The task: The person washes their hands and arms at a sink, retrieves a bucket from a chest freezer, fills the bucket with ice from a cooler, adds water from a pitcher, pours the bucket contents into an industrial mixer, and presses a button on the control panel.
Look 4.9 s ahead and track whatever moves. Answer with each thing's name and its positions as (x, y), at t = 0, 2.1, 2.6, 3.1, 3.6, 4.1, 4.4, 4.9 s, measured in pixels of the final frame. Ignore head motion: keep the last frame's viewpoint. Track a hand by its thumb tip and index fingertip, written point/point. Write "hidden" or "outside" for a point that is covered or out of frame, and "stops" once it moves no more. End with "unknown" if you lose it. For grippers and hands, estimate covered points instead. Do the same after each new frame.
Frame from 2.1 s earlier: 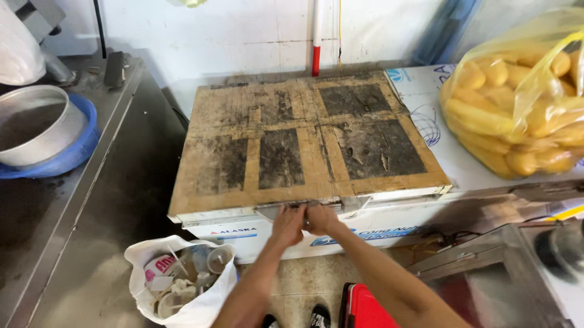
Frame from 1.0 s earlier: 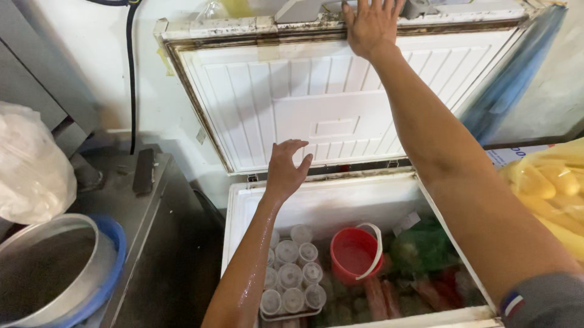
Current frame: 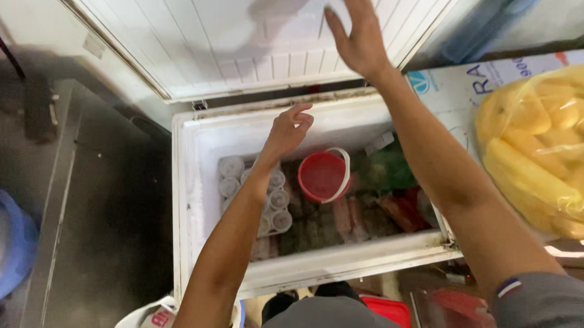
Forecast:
cardboard-covered chest freezer lid: (269, 41) (234, 67) (300, 177) (311, 161) stops
red bucket with white handle: (324, 177) (411, 294) outside (349, 305) (253, 216) (243, 205) stops
left hand: (310, 119)/(309, 105) (395, 82)/(354, 32) (321, 298)/(329, 270) (298, 299)/(304, 293) outside/(297, 325) outside outside (367, 320)/(364, 299)
right hand: (336, 26)/(340, 13) (470, 282)/(457, 284) outside outside/(365, 323) (249, 211)/(251, 211) (393, 269)/(397, 253) outside outside

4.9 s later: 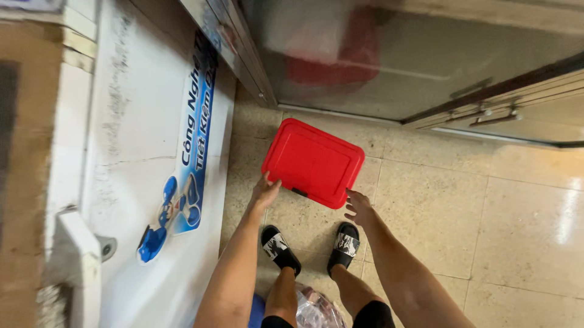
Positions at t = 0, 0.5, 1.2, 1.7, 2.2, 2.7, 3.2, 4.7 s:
red cooler with hinged lid: (313, 163) (314, 160) (309, 160) (310, 219) hidden outside outside outside
perforated metal spoon: hidden hidden (309, 159) (309, 159) (309, 159) (309, 159) outside outside
left hand: (281, 181)/(265, 170) (282, 193)/(273, 190) (291, 186)/(288, 192) (256, 253)/(264, 264) outside outside outside unknown
right hand: (346, 188)/(348, 192) (350, 179)/(369, 180) (351, 150)/(368, 146) (402, 222)/(480, 163) unknown

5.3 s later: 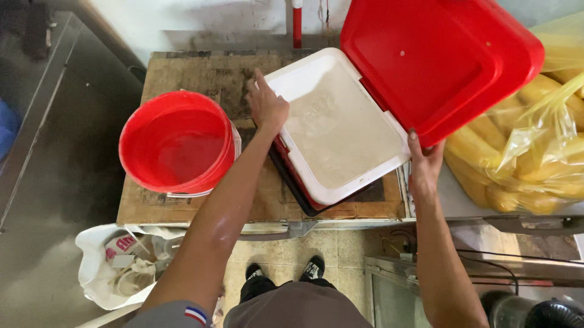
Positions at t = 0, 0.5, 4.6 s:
red cooler with hinged lid: (342, 123) (319, 107) (277, 66)
left hand: (280, 97)/(258, 71) (246, 100)/(234, 83) (200, 96)/(191, 88)
right hand: (415, 135)/(431, 123) (389, 80)/(421, 63) unknown

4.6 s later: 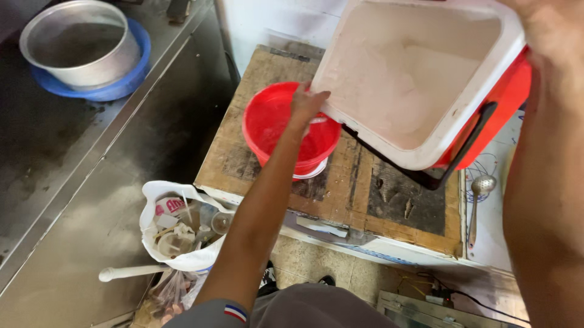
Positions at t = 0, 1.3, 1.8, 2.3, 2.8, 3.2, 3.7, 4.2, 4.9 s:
red cooler with hinged lid: (420, 87) (423, 150) hidden hidden hidden hidden hidden hidden hidden
handful of ice cubes: hidden hidden hidden hidden hidden hidden (321, 273) (321, 271) (298, 294)
left hand: (328, 93)/(315, 85) (332, 96)/(331, 100) unknown

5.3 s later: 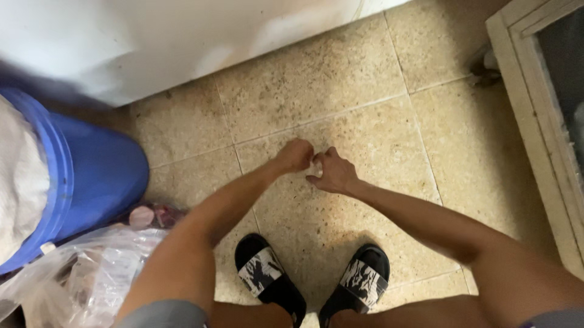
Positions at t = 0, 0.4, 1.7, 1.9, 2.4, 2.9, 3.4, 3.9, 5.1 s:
handful of ice cubes: (317, 168) (270, 152) (259, 179) (271, 176) (279, 130) outside hidden hidden hidden
left hand: (308, 163)/(307, 163) (280, 153)/(280, 153) (266, 176)/(267, 173) (279, 165)/(280, 168) (286, 110)/(293, 120) outside unknown
right hand: (313, 180)/(319, 163) (324, 181)/(324, 177) (326, 219)/(320, 214) (324, 230)/(321, 228) (310, 163)/(307, 164) outside unknown

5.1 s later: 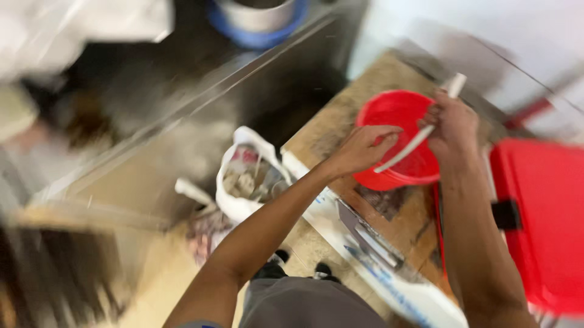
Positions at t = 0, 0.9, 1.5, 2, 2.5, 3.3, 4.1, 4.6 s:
red bucket with white handle: (401, 141) outside outside outside outside outside outside outside
left hand: (393, 137)/(398, 129) outside outside unknown
right hand: (439, 94)/(437, 96) outside outside unknown

